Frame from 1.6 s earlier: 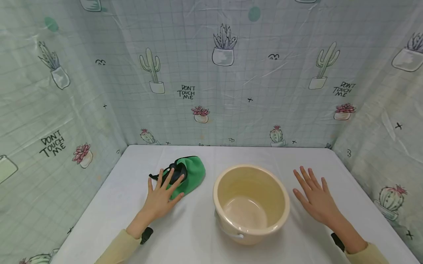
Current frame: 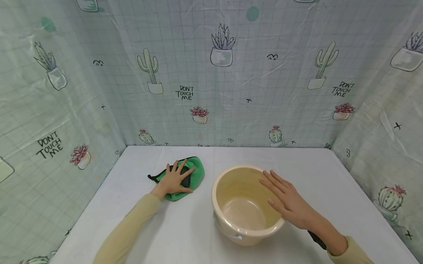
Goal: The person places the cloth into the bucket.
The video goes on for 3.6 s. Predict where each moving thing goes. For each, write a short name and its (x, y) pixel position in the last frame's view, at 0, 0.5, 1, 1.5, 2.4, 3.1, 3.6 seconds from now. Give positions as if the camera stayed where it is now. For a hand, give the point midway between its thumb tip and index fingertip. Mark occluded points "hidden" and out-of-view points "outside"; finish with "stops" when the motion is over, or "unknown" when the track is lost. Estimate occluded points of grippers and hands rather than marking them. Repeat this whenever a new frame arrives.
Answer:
green cloth with black trim: (184, 177) (183, 177) (182, 177) (187, 174) (210, 157) (237, 154) (239, 193)
left hand: (192, 180) (192, 181) (191, 184) (192, 177) (209, 146) (233, 130) (245, 186)

